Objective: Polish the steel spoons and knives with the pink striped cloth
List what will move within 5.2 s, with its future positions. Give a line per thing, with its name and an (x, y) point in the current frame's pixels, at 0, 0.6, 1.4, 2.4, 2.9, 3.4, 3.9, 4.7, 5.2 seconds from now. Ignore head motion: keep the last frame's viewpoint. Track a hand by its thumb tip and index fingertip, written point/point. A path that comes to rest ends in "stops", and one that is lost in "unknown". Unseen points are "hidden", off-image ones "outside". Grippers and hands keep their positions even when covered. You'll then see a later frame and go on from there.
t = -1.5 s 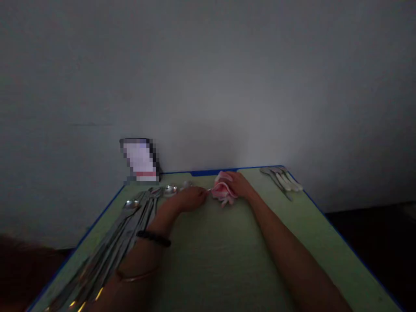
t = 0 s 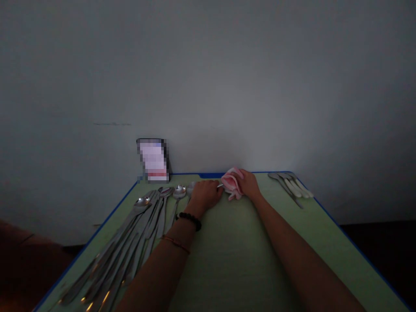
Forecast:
pink and white striped cloth: (233, 184) (236, 189) (234, 192) (234, 193) (237, 186) (236, 186) (239, 182) (241, 184) (242, 186)
round-bowled steel spoon: (220, 185) (227, 202) (222, 200) (223, 203) (227, 198) (226, 198) (229, 197) (233, 197) (231, 199)
left hand: (222, 187)/(217, 189) (223, 207)/(220, 210) (222, 206)/(220, 212) (222, 208)/(220, 210) (224, 207)/(221, 208) (221, 210)/(222, 197) (224, 210)/(224, 204) (228, 214)/(223, 218) (229, 216)/(224, 216)
right hand: (233, 174)/(232, 178) (243, 179)/(238, 179) (236, 181)/(231, 182) (235, 182)/(231, 182) (241, 175)/(236, 177) (240, 175)/(236, 178) (248, 171)/(239, 177) unknown

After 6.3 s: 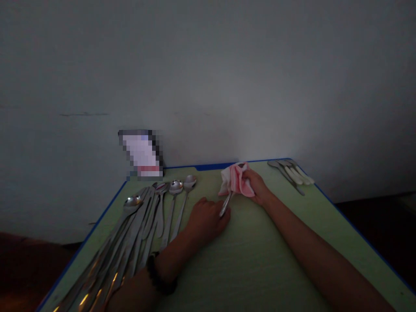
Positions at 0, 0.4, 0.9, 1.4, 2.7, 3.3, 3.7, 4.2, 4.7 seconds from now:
round-bowled steel spoon: (230, 196) (230, 197) (229, 195) (230, 196) (227, 204) (230, 198) (233, 196) (234, 193) (235, 194)
left hand: (228, 211)/(223, 215) (228, 212)/(224, 215) (229, 212)/(222, 216) (232, 210)/(224, 213) (232, 210)/(230, 212) (232, 209)/(226, 224) (232, 213)/(231, 223) (234, 207)/(232, 223) (234, 212)/(230, 228)
right hand: (240, 175)/(237, 172) (240, 167)/(234, 169) (239, 176)/(239, 174) (238, 174)/(237, 174) (234, 174)/(231, 178) (244, 167)/(236, 171) (240, 167)/(237, 170) (239, 168)/(235, 172) (244, 164)/(240, 167)

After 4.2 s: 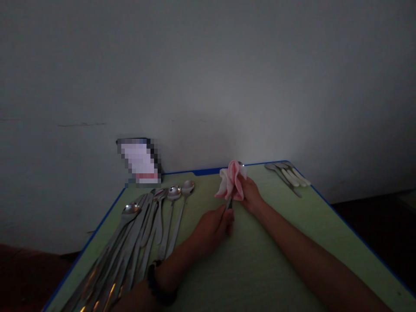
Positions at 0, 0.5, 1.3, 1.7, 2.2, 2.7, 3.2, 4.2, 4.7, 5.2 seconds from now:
pink and white striped cloth: (232, 181) (235, 177) (227, 182) (220, 186) (211, 201) (210, 207) (217, 207) (247, 229) (249, 217) (242, 201)
round-bowled steel spoon: (231, 198) (233, 198) (231, 179) (230, 164) (216, 180) (207, 184) (206, 190) (203, 218) (214, 205) (208, 192)
left hand: (232, 212)/(231, 228) (232, 217)/(229, 232) (233, 214)/(228, 230) (199, 172)/(197, 167) (209, 184)/(208, 183) (209, 176)/(203, 181) (201, 167)/(199, 178) (184, 254)/(188, 214) (200, 209)/(186, 236) (199, 205)/(196, 203)

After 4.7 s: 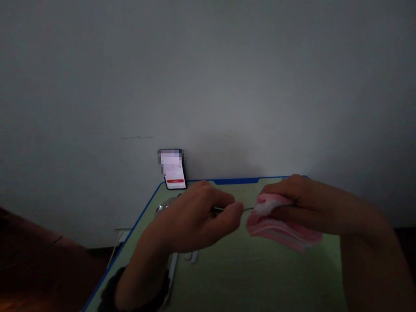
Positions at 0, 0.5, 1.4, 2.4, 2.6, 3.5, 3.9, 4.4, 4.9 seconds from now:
pink and white striped cloth: (278, 222) (268, 209) (272, 208) (272, 208) (256, 206) (262, 157) (260, 163) (235, 167) (244, 166)
round-bowled steel spoon: (247, 209) (239, 198) (233, 195) (234, 192) (222, 180) (205, 165) (229, 170) (226, 173) (223, 176)
left hand: (239, 210)/(224, 233) (232, 208)/(228, 207) (214, 201)/(215, 200) (221, 194)/(220, 192) (217, 173)/(210, 155) (208, 154)/(215, 163) (230, 169)/(234, 183) unknown
right hand: (264, 217)/(268, 224) (259, 204)/(257, 210) (261, 203)/(257, 206) (257, 201)/(254, 205) (245, 198)/(239, 199) (274, 144)/(258, 147) (269, 151)/(259, 151) (245, 159)/(237, 166) (254, 158)/(246, 168)

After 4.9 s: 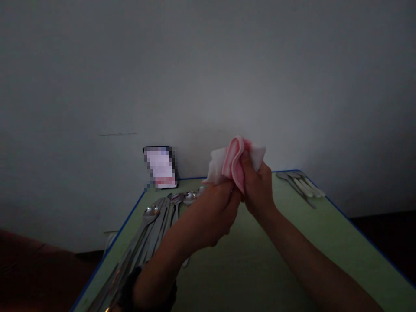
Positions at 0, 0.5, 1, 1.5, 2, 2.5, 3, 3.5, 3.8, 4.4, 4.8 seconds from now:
pink and white striped cloth: (235, 162) (241, 179) (241, 222) (238, 215) (256, 216) (281, 213) (254, 231) (242, 206) (251, 196) (238, 206) (249, 199)
round-bowled steel spoon: (212, 174) (208, 178) (217, 186) (225, 193) (232, 200) (235, 201) (224, 200) (215, 199) (216, 197) (216, 196) (216, 191)
left hand: (241, 191)/(243, 207) (196, 174)/(184, 189) (231, 192)/(216, 212) (224, 198)/(221, 204) (232, 192)/(220, 209) (210, 203)/(201, 210) (236, 213)/(225, 230) (209, 194)/(206, 214) (203, 194)/(200, 212) (206, 192)/(201, 209) (198, 190)/(195, 208)
right hand: (246, 153)/(238, 164) (237, 170)/(237, 176) (234, 217)/(229, 221) (228, 213)/(225, 215) (246, 213)/(251, 217) (267, 214)/(275, 219) (242, 224)/(243, 229) (244, 207)/(242, 210) (249, 195)/(244, 196) (229, 213)/(234, 212) (242, 196)/(239, 198)

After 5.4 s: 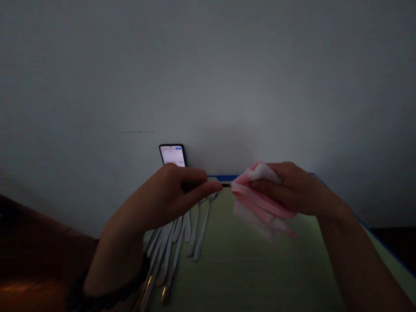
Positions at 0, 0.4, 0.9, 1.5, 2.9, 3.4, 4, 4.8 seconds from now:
pink and white striped cloth: (260, 199) (255, 209) (250, 168) (255, 210) (258, 165) (252, 186) (270, 163) (284, 223)
round-bowled steel spoon: (227, 185) (232, 192) (222, 173) hidden (228, 166) (226, 174) (242, 171) (251, 201)
left hand: (217, 191)/(198, 203) (222, 195)/(202, 206) (207, 172)/(192, 190) (241, 199)/(218, 211) (217, 168)/(205, 186) (215, 177)/(200, 194) (233, 175)/(223, 198) (240, 198)/(220, 220)
right hand: (253, 186)/(245, 189) (250, 201)/(249, 207) (263, 155)/(255, 159) (249, 205)/(246, 208) (266, 150)/(263, 168) (248, 174)/(248, 178) (278, 147)/(270, 157) (268, 211)/(267, 220)

